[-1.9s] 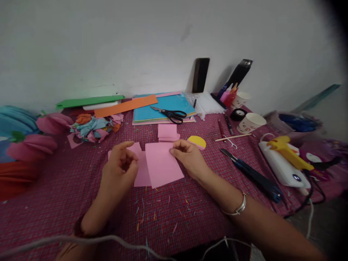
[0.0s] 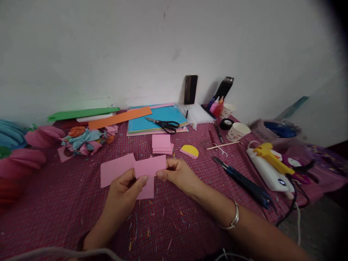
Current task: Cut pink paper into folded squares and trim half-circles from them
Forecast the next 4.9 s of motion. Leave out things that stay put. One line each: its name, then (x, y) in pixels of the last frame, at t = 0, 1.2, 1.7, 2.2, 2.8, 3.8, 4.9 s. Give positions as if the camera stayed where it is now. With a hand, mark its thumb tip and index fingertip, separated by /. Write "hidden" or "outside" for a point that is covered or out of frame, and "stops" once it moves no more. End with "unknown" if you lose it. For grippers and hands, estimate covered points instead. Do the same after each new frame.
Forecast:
pink paper sheet: (150, 167) (160, 141) (160, 141) (160, 141) (160, 141) hidden hidden
pink paper sheet: (146, 189) (144, 168) (154, 165) (150, 163) (152, 165) (157, 143) (160, 139)
stack of flat pink paper sheets: (117, 170) (117, 170) (117, 170) (117, 170) (117, 170) (119, 169) (152, 163)
left hand: (147, 177)/(144, 187) (142, 174)/(124, 147) (142, 170)/(143, 171) (146, 173)/(143, 174) (150, 173)/(145, 164) (118, 174)/(121, 163) (139, 164)/(145, 163)
right hand: (155, 174)/(160, 175) (163, 159)/(159, 157) (159, 166)/(157, 167) (157, 166)/(160, 169) (152, 175)/(151, 171) (162, 143)/(159, 137) (158, 160)/(157, 161)

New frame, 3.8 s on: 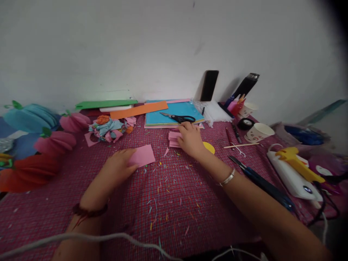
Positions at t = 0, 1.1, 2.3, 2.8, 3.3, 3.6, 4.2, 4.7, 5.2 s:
stack of flat pink paper sheets: (140, 157) (177, 153) (180, 181) stops
pink paper sheet: hidden hidden (162, 166) (168, 157) (169, 155) (169, 154) (167, 151) (171, 155) (168, 160)
left hand: (138, 161)/(139, 151) (162, 153)/(165, 153) (159, 161)/(154, 159) (156, 150)/(161, 150) (160, 154)/(165, 156) (159, 152)/(156, 145) (163, 156)/(160, 163) (170, 162)/(157, 149) (167, 160)/(164, 157)
right hand: (180, 136)/(177, 130) (181, 151)/(178, 152) (171, 170)/(168, 147) (181, 164)/(173, 164) (176, 158)/(181, 163) (176, 159)/(180, 163) (178, 154)/(181, 160) (179, 157)/(180, 144) (178, 162)/(175, 145)

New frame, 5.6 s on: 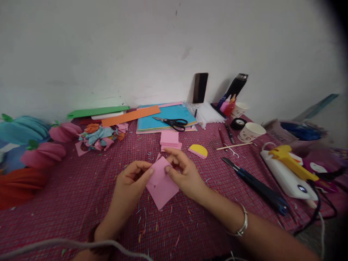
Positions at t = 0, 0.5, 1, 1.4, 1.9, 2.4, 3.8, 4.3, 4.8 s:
pink paper sheet: (157, 171) (164, 171) (158, 179) (155, 188) (154, 188) (164, 142) (165, 139) stops
pink paper sheet: hidden hidden hidden hidden hidden hidden (160, 184) (162, 171) (163, 178)
left hand: (154, 170)/(152, 170) (161, 177)/(157, 175) (153, 171)/(151, 176) (157, 172)/(153, 186) (150, 168)/(150, 179) (148, 181)/(155, 176) (154, 173)/(154, 161) (159, 175)/(159, 166) (155, 174)/(153, 171)
right hand: (166, 169)/(163, 151) (162, 171)/(168, 173) (163, 169)/(169, 173) (158, 181)/(168, 186) (158, 180)/(164, 178) (167, 145)/(168, 145) (164, 172)/(166, 173) (165, 168)/(164, 166) (169, 171)/(166, 170)

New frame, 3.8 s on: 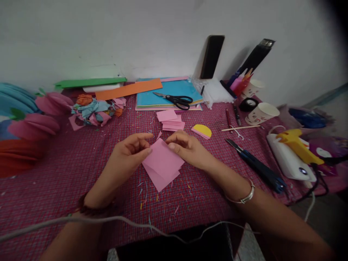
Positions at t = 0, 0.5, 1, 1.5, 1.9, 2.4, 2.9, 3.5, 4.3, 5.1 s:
pink paper sheet: (163, 159) (165, 146) (165, 154) (164, 153) (164, 151) (162, 153) (165, 156) (169, 119) (173, 114) (173, 114)
pink paper sheet: hidden hidden hidden hidden hidden hidden hidden hidden (159, 144) (166, 147)
left hand: (156, 149)/(155, 137) (160, 152)/(160, 143) (156, 150)/(154, 148) (153, 141)/(160, 150) (163, 149)/(162, 150) (166, 158)/(164, 160) (162, 159)/(153, 168) (147, 152)/(145, 153) (154, 150)/(150, 133) (158, 150)/(164, 152)
right hand: (166, 149)/(167, 150) (167, 145)/(166, 143) (171, 149)/(168, 147) (175, 146)/(170, 150) (175, 147)/(170, 149) (167, 152)/(172, 157) (169, 157)/(170, 159) (169, 128)/(164, 118) (165, 155)/(165, 154) (172, 144)/(173, 140)

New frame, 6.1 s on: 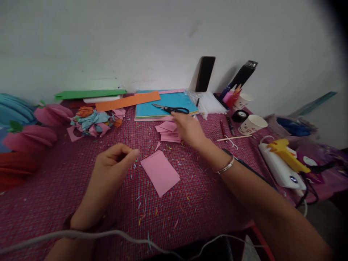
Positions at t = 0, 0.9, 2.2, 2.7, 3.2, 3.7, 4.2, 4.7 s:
pink paper sheet: hidden hidden (162, 180) (161, 156) (164, 160) (162, 161) (165, 172) (180, 117)
left hand: (138, 152)/(134, 161) (156, 194)/(161, 156) (156, 161)/(155, 148) (158, 163)/(154, 139) (165, 163)/(164, 150) (155, 156)/(159, 163) (162, 164)/(157, 174) (140, 148)/(143, 155)
right hand: (175, 124)/(172, 125) (170, 159)/(165, 155) (167, 168)/(167, 170) (170, 157)/(171, 157) (171, 156)/(171, 155) (173, 152)/(174, 151) (165, 167)/(172, 166) (182, 123)/(172, 114)

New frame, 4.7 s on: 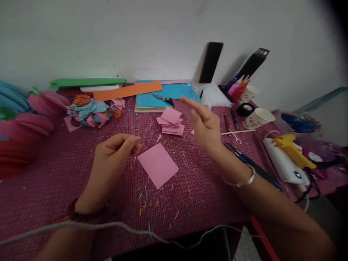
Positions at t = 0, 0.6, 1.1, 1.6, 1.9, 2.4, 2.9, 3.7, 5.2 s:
pink paper sheet: (183, 108) (173, 116) stops
pink paper sheet: hidden hidden (152, 151) (160, 147) (160, 142) (164, 140) (163, 146) (166, 155) (166, 154)
left hand: (140, 140)/(143, 147) (163, 176)/(164, 158) (152, 154)/(153, 158) (148, 150)/(141, 125) (158, 156)/(160, 145) (158, 153)/(161, 145) (156, 150)/(155, 146) (164, 158)/(166, 152) (157, 155)/(154, 164)
right hand: (184, 114)/(174, 105) (172, 146)/(160, 138) (177, 158)/(162, 149) (171, 151)/(174, 153) (171, 153)/(170, 151) (171, 151)/(170, 148) (174, 148)/(171, 147) (171, 147)/(168, 150) (175, 149)/(169, 133)

